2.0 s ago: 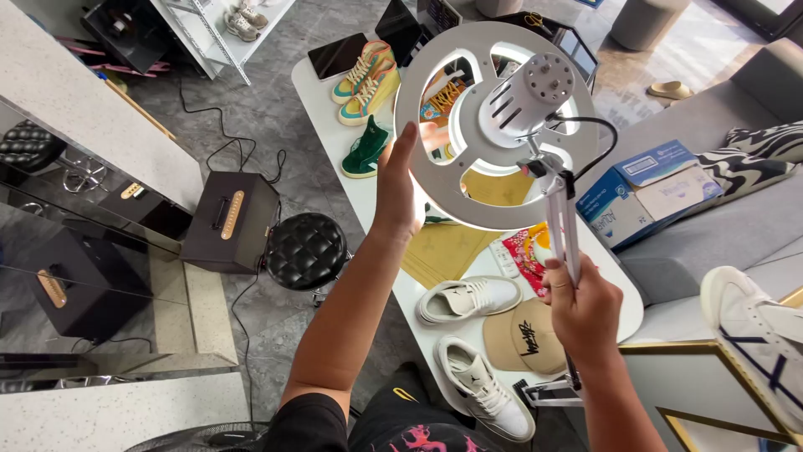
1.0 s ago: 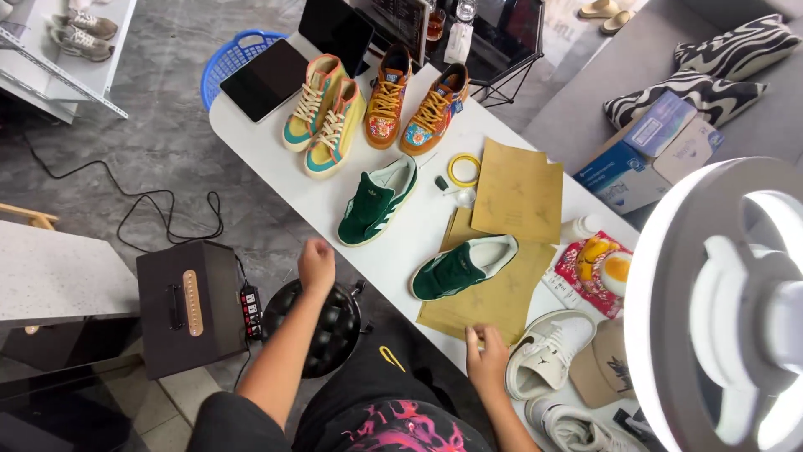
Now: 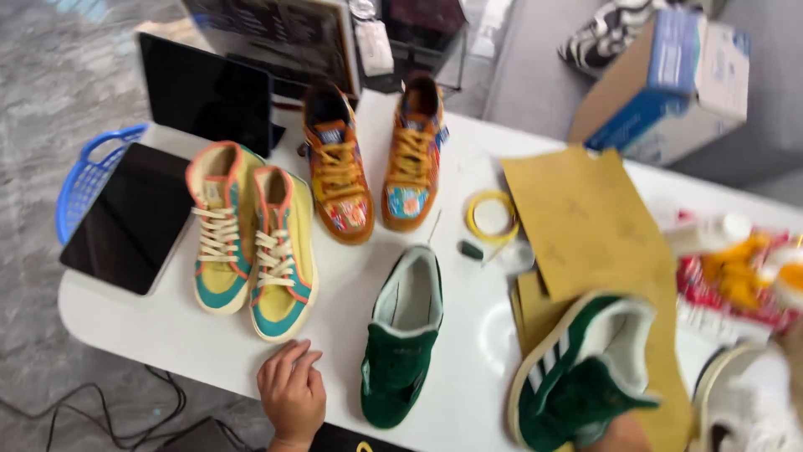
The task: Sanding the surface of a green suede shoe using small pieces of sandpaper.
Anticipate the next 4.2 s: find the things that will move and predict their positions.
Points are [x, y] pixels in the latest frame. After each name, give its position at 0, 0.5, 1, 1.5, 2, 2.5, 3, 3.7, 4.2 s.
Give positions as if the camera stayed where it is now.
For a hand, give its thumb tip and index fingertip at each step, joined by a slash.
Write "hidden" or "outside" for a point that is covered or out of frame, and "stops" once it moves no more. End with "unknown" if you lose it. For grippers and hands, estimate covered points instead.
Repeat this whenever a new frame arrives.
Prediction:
large sandpaper sheet, black with yellow back: [585, 221] [585, 221] [585, 221] [585, 221] [585, 221] [544, 168] [575, 144] [669, 185] [521, 289]
left hand: [311, 360]/[318, 348] [360, 322]/[354, 288] [381, 274]/[387, 235] [376, 285]/[390, 252] [369, 266]/[385, 258] [360, 262]/[379, 257] [356, 261]/[383, 251] [380, 329]/[396, 267] [427, 339]/[456, 312]

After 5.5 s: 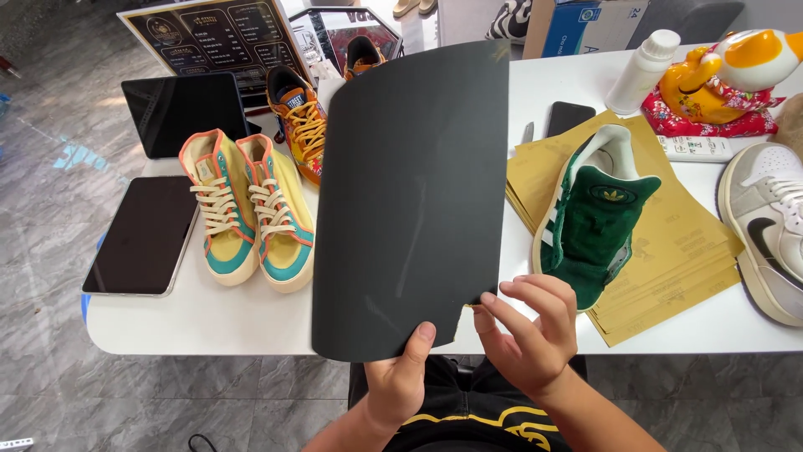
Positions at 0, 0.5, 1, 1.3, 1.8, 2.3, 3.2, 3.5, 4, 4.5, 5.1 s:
large sandpaper sheet, black with yellow back: [412, 201] [363, 204] [349, 315] [346, 248] [361, 220] [335, 257] [311, 300] [356, 331] [419, 371] [374, 416] [379, 426]
left hand: [428, 329]/[432, 316] [425, 347]/[422, 322] [442, 443]/[432, 370] [448, 436]/[432, 352] [406, 345]/[406, 331] [406, 351]/[410, 339] [370, 388]/[371, 350] [279, 375]/[286, 326] [389, 356]/[372, 277] [417, 372]/[412, 346] [422, 382]/[416, 362]
right hand: [478, 298]/[487, 292] [442, 317]/[440, 306] [462, 308]/[459, 314] [447, 329]/[442, 327] [439, 316]/[442, 310] [436, 322]/[430, 316] [449, 321]/[451, 294] [450, 327]/[459, 308] [470, 337]/[456, 328] [446, 362]/[440, 343] [482, 330]/[479, 322]

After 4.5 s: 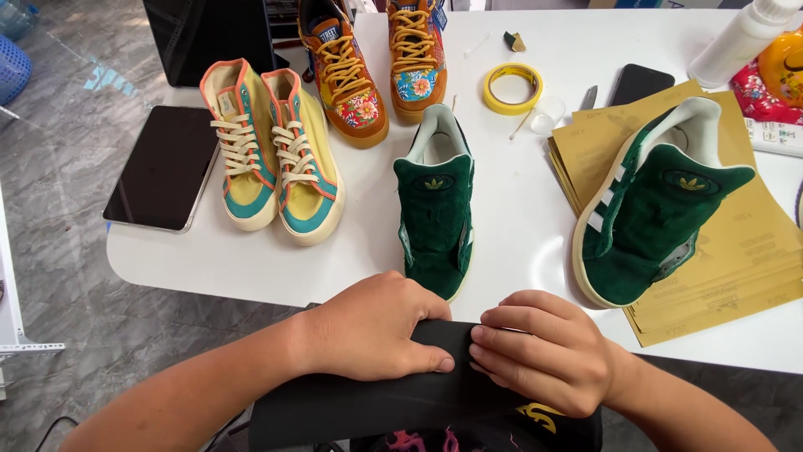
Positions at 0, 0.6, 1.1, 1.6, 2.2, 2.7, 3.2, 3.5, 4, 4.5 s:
large sandpaper sheet, black with yellow back: [395, 392] [400, 401] [370, 334] [480, 54] [569, 32] [536, 66] [543, 79] [547, 62] stops
small piece of sandpaper: hidden [514, 353] [574, 272] [711, 276] [683, 276] [695, 289] [713, 293] [628, 286] [476, 298] [444, 315]
left hand: [448, 367]/[443, 333] [453, 378]/[446, 352] [419, 294]/[420, 261] outside outside [529, 24]/outside [546, 77]/[549, 44] [527, 127]/[532, 94] [449, 289]/[449, 276] [424, 313]/[415, 296]
right hand: [482, 360]/[478, 340] [527, 328]/[525, 320] [589, 277]/[575, 260] [706, 281]/[715, 271] [694, 282]/[702, 276] [708, 297]/[714, 296] [720, 303]/[725, 302] [646, 290]/[668, 280] [485, 309]/[493, 291] [464, 335]/[464, 311]

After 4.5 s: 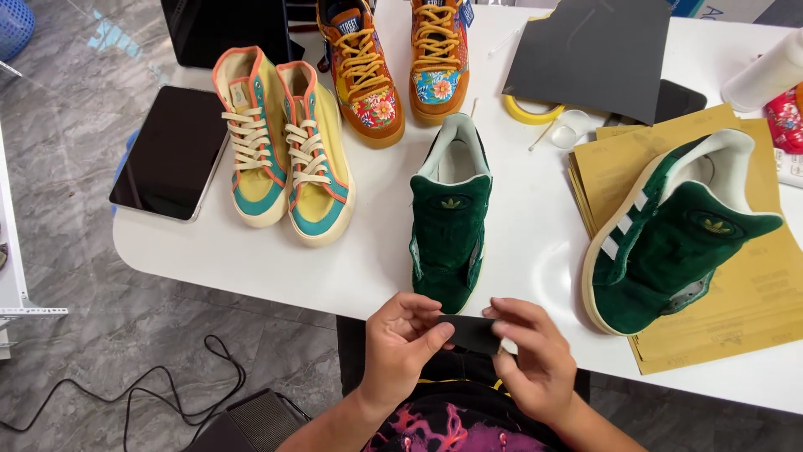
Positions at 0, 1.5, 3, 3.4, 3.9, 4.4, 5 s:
small piece of sandpaper: [472, 334] [456, 364] [529, 266] [528, 266] [528, 280] [583, 266] [538, 278]
green suede shoe: [449, 213] [477, 215] [479, 296] [478, 297] [485, 293] [492, 302] [488, 299]
left hand: [449, 328]/[441, 309] [493, 221]/[480, 205] [495, 245]/[480, 270] [497, 245]/[481, 272] [500, 242]/[484, 270] [500, 246]/[485, 271] [504, 243]/[498, 264]
right hand: [492, 356]/[496, 334] [466, 376]/[478, 367] [535, 290]/[535, 257] [536, 291]/[533, 259] [524, 299]/[529, 270] [575, 279]/[586, 262] [552, 291]/[544, 250]

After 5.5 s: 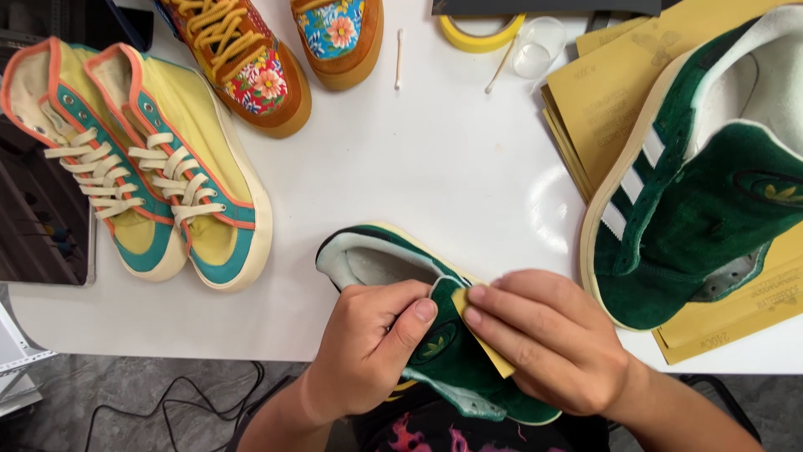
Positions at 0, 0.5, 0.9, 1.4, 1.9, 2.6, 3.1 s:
small piece of sandpaper: [479, 329] [477, 335] [473, 316] [485, 304] [484, 325] [527, 422] [525, 318]
green suede shoe: [443, 329] [442, 346] [448, 352] [461, 350] [459, 362] [452, 349] [440, 353]
left hand: [429, 301]/[436, 315] [418, 324]/[433, 329] [435, 329]/[456, 307] [445, 357]/[461, 313] [435, 375]/[456, 314] [388, 284]/[399, 272] [432, 412]/[461, 388]
right hand: [498, 336]/[477, 304] [486, 324]/[467, 305] [499, 327]/[478, 304] [501, 323]/[488, 304] [508, 326]/[495, 305] [524, 406]/[535, 410] [529, 310]/[537, 303]

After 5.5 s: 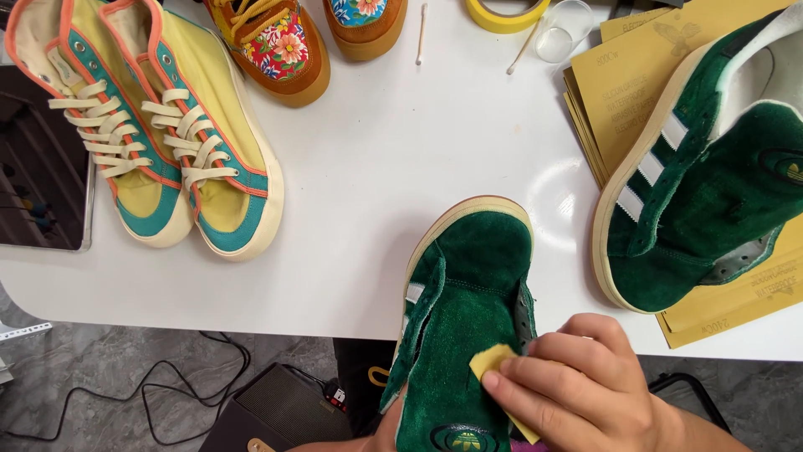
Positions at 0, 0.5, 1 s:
small piece of sandpaper: [497, 374] [555, 337] [515, 380]
right hand: [508, 375]/[497, 352] [564, 348]/[569, 341] [535, 382]/[525, 348]

